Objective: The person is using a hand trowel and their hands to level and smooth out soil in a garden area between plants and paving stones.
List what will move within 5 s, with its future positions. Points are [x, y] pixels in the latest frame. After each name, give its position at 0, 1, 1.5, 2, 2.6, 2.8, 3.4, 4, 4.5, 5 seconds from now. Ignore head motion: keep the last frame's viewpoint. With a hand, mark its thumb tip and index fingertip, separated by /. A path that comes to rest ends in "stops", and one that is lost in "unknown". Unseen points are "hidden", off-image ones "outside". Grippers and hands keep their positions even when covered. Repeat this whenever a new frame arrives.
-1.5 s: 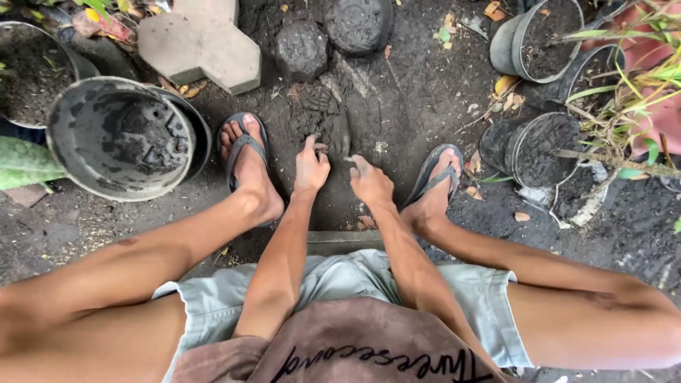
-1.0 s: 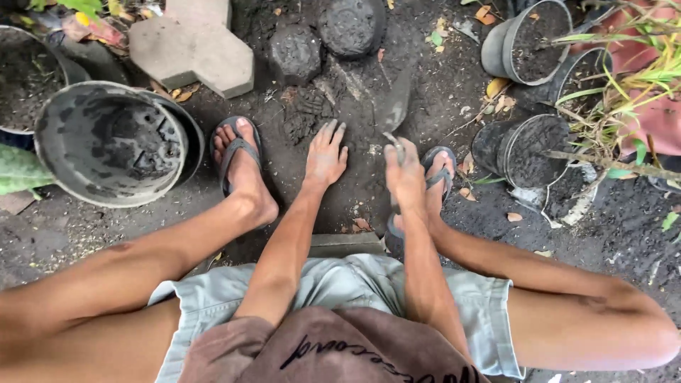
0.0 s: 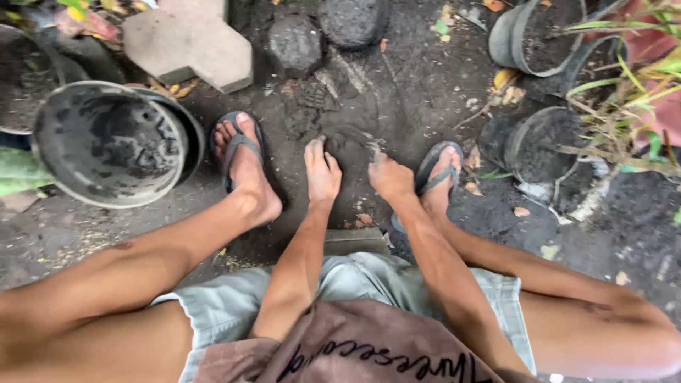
metal hand trowel: [360, 139] [360, 135] [353, 135] [363, 137] [394, 152] [371, 162] [332, 156] [394, 123] [372, 150] [409, 144]
left hand: [326, 154]/[326, 138] [318, 163]/[314, 142] [312, 161]/[306, 143] [306, 158]/[300, 143] [330, 156]/[325, 133] [336, 149]/[331, 128] [332, 142]/[326, 127] [357, 99]/[357, 79] [339, 112]/[334, 97] [342, 163]/[340, 142]
right hand: [373, 166]/[383, 166] [372, 160]/[385, 163] [354, 162]/[369, 168] [369, 166]/[380, 171] [394, 178]/[407, 185] [367, 185]/[373, 194] [328, 168]/[317, 187] [392, 148]/[399, 152] [378, 175]/[380, 174] [400, 174]/[409, 174]

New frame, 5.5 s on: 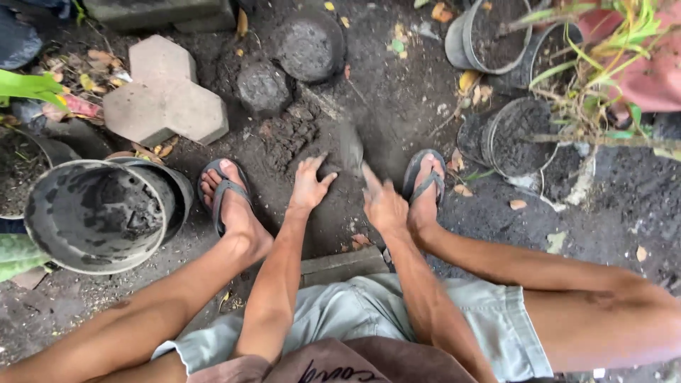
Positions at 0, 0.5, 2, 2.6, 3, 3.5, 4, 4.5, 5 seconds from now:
metal hand trowel: [352, 152] [339, 153] [344, 162] [331, 145] [321, 172] [314, 167] [330, 163] [335, 149] [362, 126]
left hand: [337, 176]/[326, 156] [318, 171]/[313, 167] [312, 148]/[318, 143] [316, 167]/[312, 166] [293, 162]/[291, 159] [284, 162]/[295, 170] [277, 162]/[292, 171] [263, 161]/[271, 160] [306, 159]/[301, 145]
right hand: [369, 194]/[365, 167] [357, 191]/[355, 167] [354, 197]/[363, 192] [342, 185]/[345, 162] [331, 208]/[330, 189] [329, 203]/[331, 188] [350, 187]/[365, 184] [358, 170]/[363, 163] [373, 163]/[386, 157]

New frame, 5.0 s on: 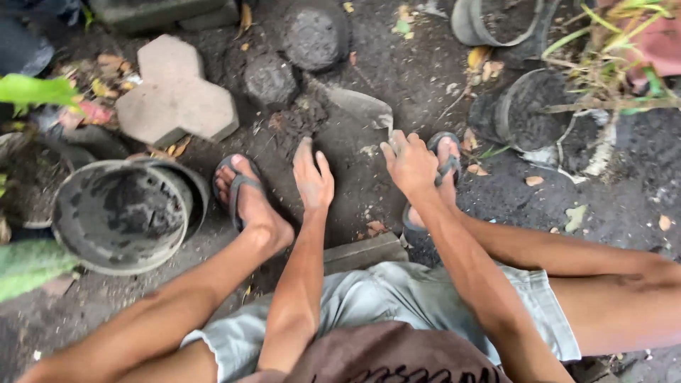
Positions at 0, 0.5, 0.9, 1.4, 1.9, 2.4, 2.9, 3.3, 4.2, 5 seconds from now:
metal hand trowel: [370, 113] [360, 182] [331, 189] [342, 121] [336, 126] [339, 138] [344, 131] [338, 121] [339, 141] [332, 138]
lumpy pile of wet soil: [297, 122] [297, 122] [297, 122] [286, 122] [286, 123] [286, 127] [285, 127] [283, 128] [289, 127] [293, 130]
left hand: [317, 153]/[309, 139] [334, 155]/[328, 142] [325, 155]/[320, 145] [289, 130]/[275, 125] [303, 131]/[288, 117] [309, 138]/[289, 114] [305, 134]/[293, 127] [297, 134]/[285, 117] [301, 135]/[293, 128] [277, 140]/[272, 142]
right hand: [385, 150]/[398, 142] [358, 216]/[368, 217] [326, 216]/[335, 211] [340, 151]/[354, 142] [336, 162]/[347, 153] [348, 161]/[358, 152] [347, 151]/[357, 162] [340, 144]/[347, 158] [338, 166]/[344, 174] [331, 159]/[332, 173]

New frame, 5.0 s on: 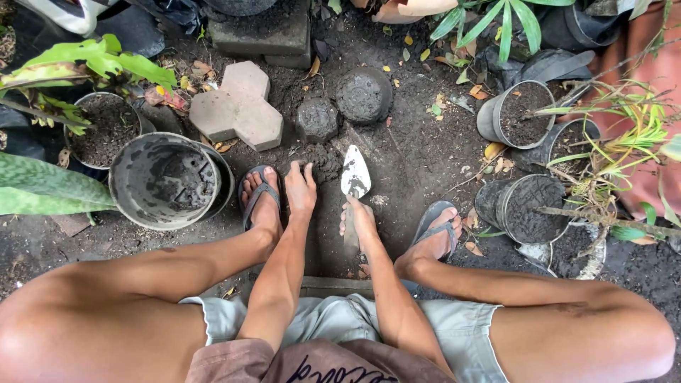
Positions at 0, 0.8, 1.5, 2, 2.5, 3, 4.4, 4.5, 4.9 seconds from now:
metal hand trowel: [355, 179] [343, 169] [383, 168] [385, 164] [385, 160] [421, 173] [415, 184] [417, 179] [390, 168]
round molded mud disc: [362, 97] [362, 97] [362, 97] [369, 99] [356, 93] [352, 145] [362, 193] stops
left hand: [310, 165]/[305, 166] [324, 153]/[324, 151] [356, 96]/[337, 74] [386, 113]/[361, 77] [370, 101]/[348, 58] [353, 120]/[368, 121] [380, 177]/[381, 179] [376, 172]/[378, 175] [366, 170]/[367, 172]
right hand: [349, 195]/[345, 208] [333, 194]/[331, 205] [366, 188]/[365, 194] [365, 182]/[364, 185] [367, 178]/[366, 183] [398, 190]/[396, 195] [399, 212]/[400, 208] [398, 207]/[398, 200] [390, 196]/[386, 192]

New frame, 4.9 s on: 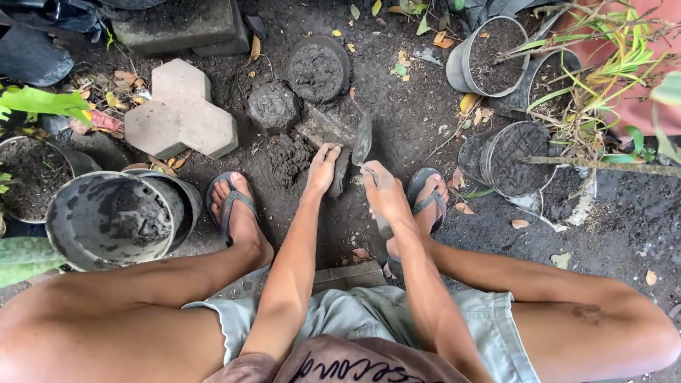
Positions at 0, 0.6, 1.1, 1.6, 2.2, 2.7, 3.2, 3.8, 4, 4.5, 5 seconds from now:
metal hand trowel: [362, 145] [349, 134] [347, 130] [345, 169] [367, 165] [350, 133] [351, 138] [350, 193] [349, 175] [347, 173] [345, 190]
right hand: [368, 177]/[363, 171] [362, 160]/[357, 158] [356, 156]/[353, 155] [357, 201]/[352, 199] [368, 199]/[364, 192] [362, 157]/[359, 155] [360, 165]/[356, 163] [357, 225]/[355, 225] [364, 201]/[362, 201] [361, 198]/[360, 202] [360, 217]/[360, 215]

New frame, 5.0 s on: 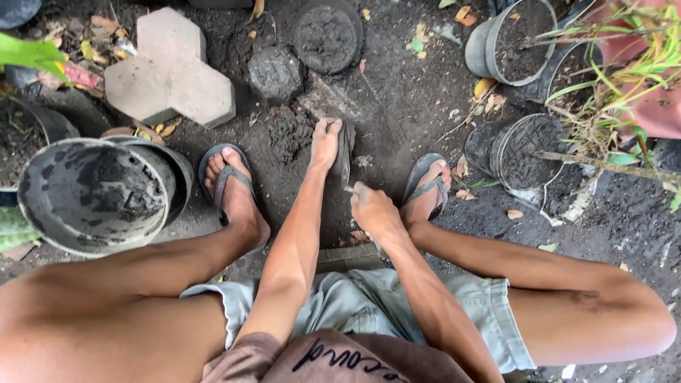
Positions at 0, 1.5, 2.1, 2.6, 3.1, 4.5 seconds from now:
metal hand trowel: [346, 168] [339, 158] [337, 154] [369, 205] [348, 134] [343, 163]
round molded mud disc: [338, 149] [334, 144] [332, 141] [337, 157] [343, 169] [333, 165]
left hand: [339, 120]/[338, 121] [332, 114]/[330, 117] [329, 110]/[327, 112] [340, 139]/[343, 131] [341, 139]/[332, 138] [338, 138]/[335, 138]
right hand: [361, 197]/[359, 195] [351, 188]/[352, 180] [351, 184]/[355, 177] [387, 242]/[385, 235] [372, 167]/[374, 173] [350, 189]/[358, 187]

